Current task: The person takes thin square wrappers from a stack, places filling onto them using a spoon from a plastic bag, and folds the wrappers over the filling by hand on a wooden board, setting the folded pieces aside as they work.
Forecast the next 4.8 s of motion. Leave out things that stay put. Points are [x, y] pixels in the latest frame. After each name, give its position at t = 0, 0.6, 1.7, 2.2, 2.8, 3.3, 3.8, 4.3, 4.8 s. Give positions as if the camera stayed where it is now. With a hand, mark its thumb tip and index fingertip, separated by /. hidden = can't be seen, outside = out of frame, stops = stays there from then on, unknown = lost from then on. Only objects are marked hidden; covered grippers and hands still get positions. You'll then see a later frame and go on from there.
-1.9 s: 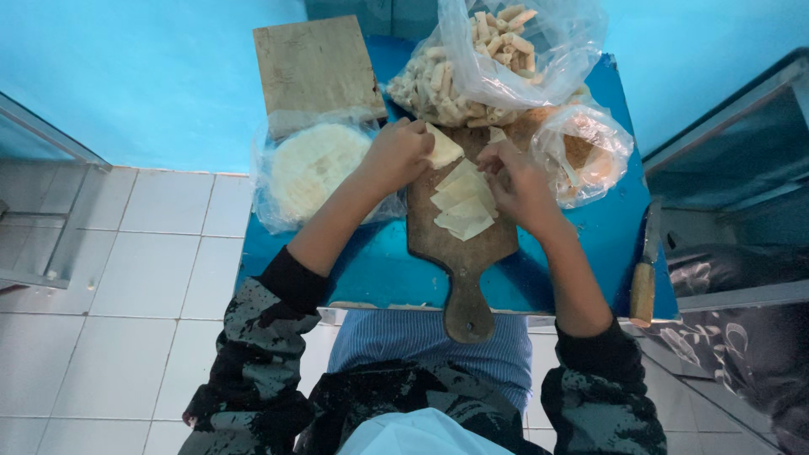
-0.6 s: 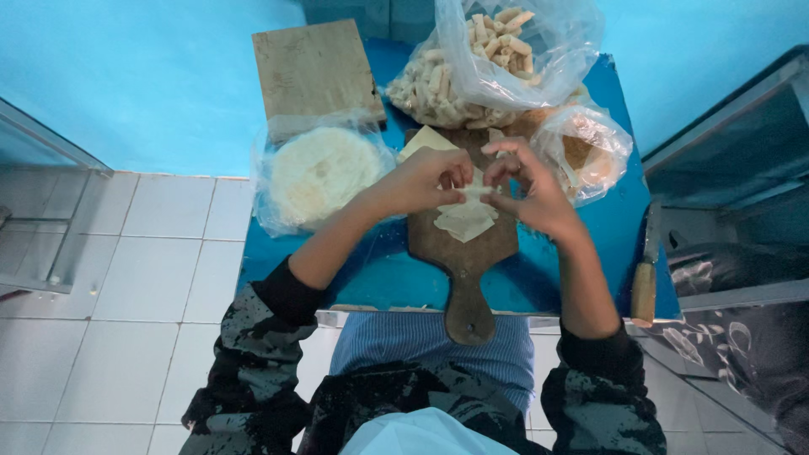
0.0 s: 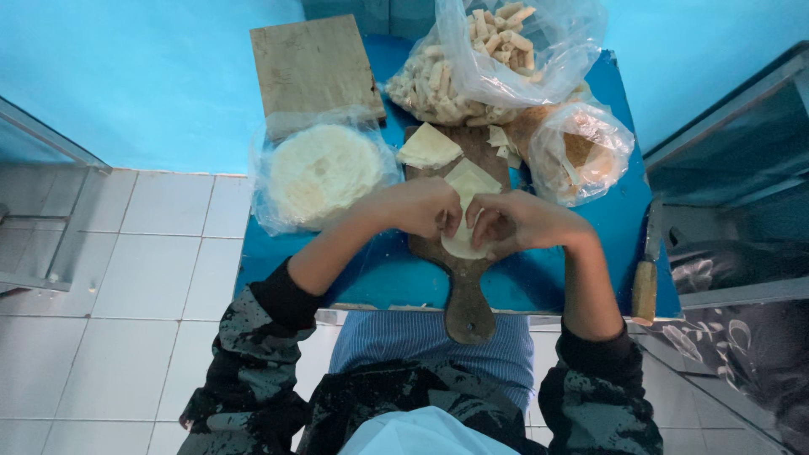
thin pale wrapper: [429, 147] [443, 148] stops
left hand: [437, 231]/[447, 233] [435, 158]/[430, 155] [443, 158]/[437, 146] [439, 158]/[434, 156] [431, 153]/[433, 157] [445, 150]/[439, 148] [440, 145]/[437, 149] [444, 153]/[437, 150] [437, 145]/[439, 148]
right hand: [492, 253]/[477, 226] [467, 183]/[459, 155] [479, 172]/[472, 141] [478, 176]/[467, 145] [474, 178]/[461, 147] [480, 170]/[468, 138] [479, 172]/[471, 139] [479, 171]/[469, 141] [474, 174]/[463, 141]

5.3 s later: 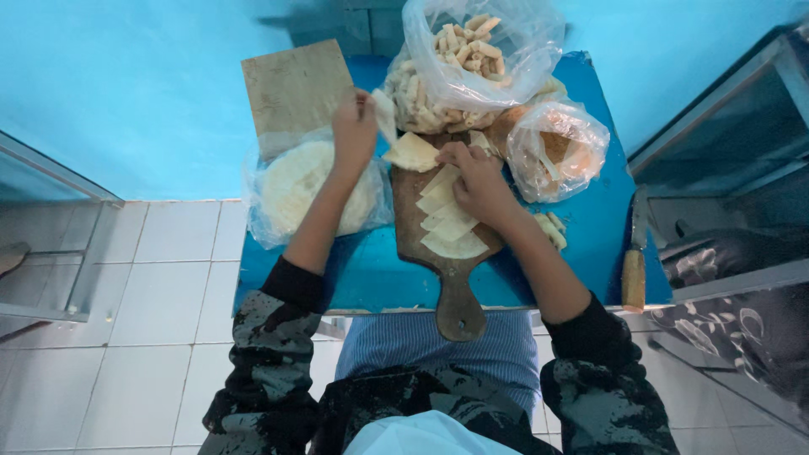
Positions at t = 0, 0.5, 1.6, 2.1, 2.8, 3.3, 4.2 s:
thin pale wrapper: [384, 115] [461, 189] [458, 254] stops
left hand: [375, 93]/[374, 91] [468, 205]/[461, 177] [440, 251]/[446, 237] [436, 256]/[448, 250] [443, 258]/[449, 250] stops
right hand: [459, 182]/[445, 153] [474, 206]/[481, 163] [564, 266]/[547, 234] [498, 263]/[463, 234] [495, 248]/[463, 222] [566, 261]/[544, 234] [501, 233]/[480, 200]

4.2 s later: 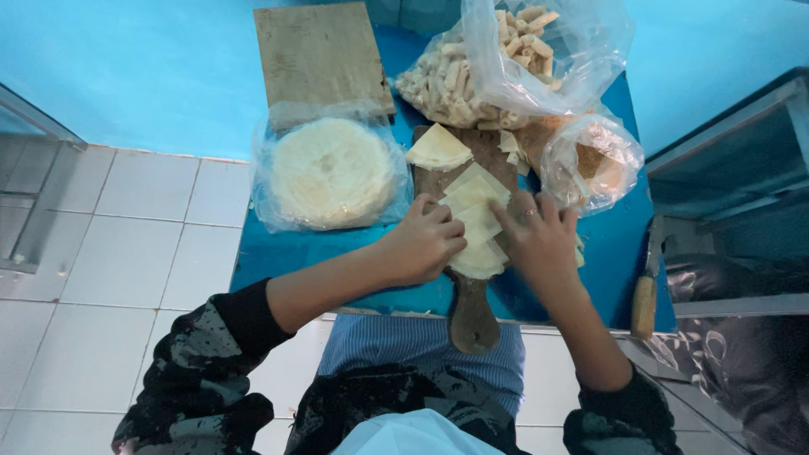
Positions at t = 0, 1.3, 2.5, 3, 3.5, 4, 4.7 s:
small plastic spoon: hidden hidden [606, 156] [612, 170] [608, 178] [568, 222] [490, 249]
left hand: [447, 254]/[453, 247] [446, 255]/[453, 246] [448, 247]/[457, 239] [449, 249]/[441, 226] [452, 255]/[436, 229] [447, 249]/[444, 235] [451, 244]/[448, 231]
right hand: [504, 236]/[489, 200] [522, 187]/[511, 151] [593, 162]/[616, 153] [631, 171]/[665, 171] [634, 182]/[666, 183] [601, 234]/[634, 230] [532, 272]/[555, 269]

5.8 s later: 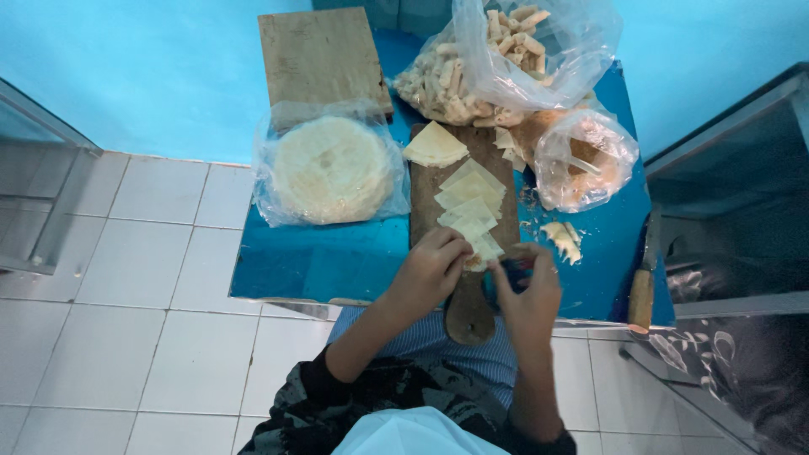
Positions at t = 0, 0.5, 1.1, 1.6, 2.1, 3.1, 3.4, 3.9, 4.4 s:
left hand: [464, 259]/[466, 252] [471, 261]/[470, 255] [474, 262]/[476, 254] [474, 262]/[476, 254] [470, 277]/[474, 259] [467, 277]/[467, 269] [465, 271]/[464, 268] [467, 278]/[462, 272] [461, 276]/[467, 267]
right hand: [489, 264]/[518, 245] [496, 260]/[521, 239] [504, 258]/[530, 232] [487, 260]/[512, 236] [488, 256]/[503, 237] [482, 277]/[495, 244] [482, 274]/[495, 226] [482, 281]/[486, 258] [484, 270]/[478, 234]

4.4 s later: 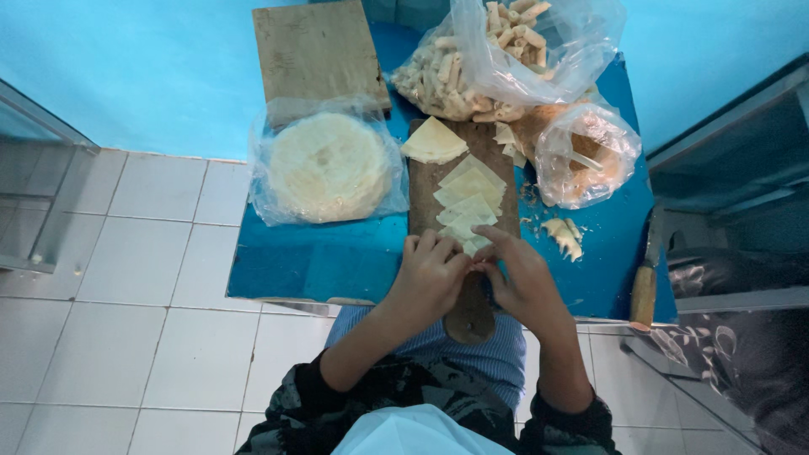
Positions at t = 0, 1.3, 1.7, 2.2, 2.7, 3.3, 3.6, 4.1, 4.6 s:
thin pale wrapper: [473, 259] [467, 247] [480, 245] [549, 10] hidden hidden hidden hidden hidden
small plastic spoon: [584, 161] [584, 161] [584, 161] hidden hidden [589, 152] [610, 162] [497, 234] [489, 239]
left hand: [461, 273]/[467, 264] [457, 247]/[460, 222] [477, 251]/[463, 205] [465, 237]/[447, 199] [465, 238]/[451, 203] [454, 243]/[439, 220] [455, 240]/[447, 230] [455, 228]/[448, 208] [456, 229]/[450, 220]
right hand: [485, 267]/[478, 230] [483, 243]/[480, 220] [484, 252]/[498, 209] [593, 88]/[665, 23] [590, 150]/[595, 141] [614, 149]/[644, 136] [650, 171]/[690, 165] [533, 246]/[558, 238] [523, 266]/[535, 270]

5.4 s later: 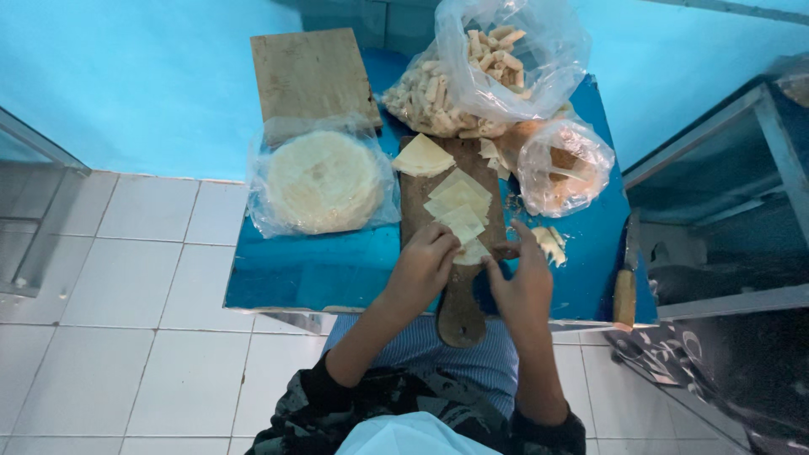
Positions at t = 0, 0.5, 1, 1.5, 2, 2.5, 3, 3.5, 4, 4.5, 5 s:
thin pale wrapper: [470, 252] [462, 247] [462, 244] [463, 245] [462, 257] [460, 255] [460, 258] [461, 255] [460, 245] [455, 235] [469, 252]
left hand: [457, 252]/[456, 247] [454, 251]/[458, 241] [456, 257]/[457, 247] [452, 259]/[455, 252] [453, 261]/[457, 255] [452, 270]/[449, 261] [453, 271]/[453, 265] [450, 266]/[449, 261] [451, 263]/[452, 253] [443, 246]/[447, 225] [463, 254]/[449, 211]
right hand: [486, 260]/[515, 222] [471, 251]/[495, 215] [470, 262]/[473, 231] [469, 259]/[479, 236] [468, 264]/[477, 228] [465, 272]/[470, 253] [468, 270]/[471, 237] [465, 270]/[469, 246] [469, 265]/[471, 247] [468, 249]/[467, 220] [477, 256]/[494, 216]

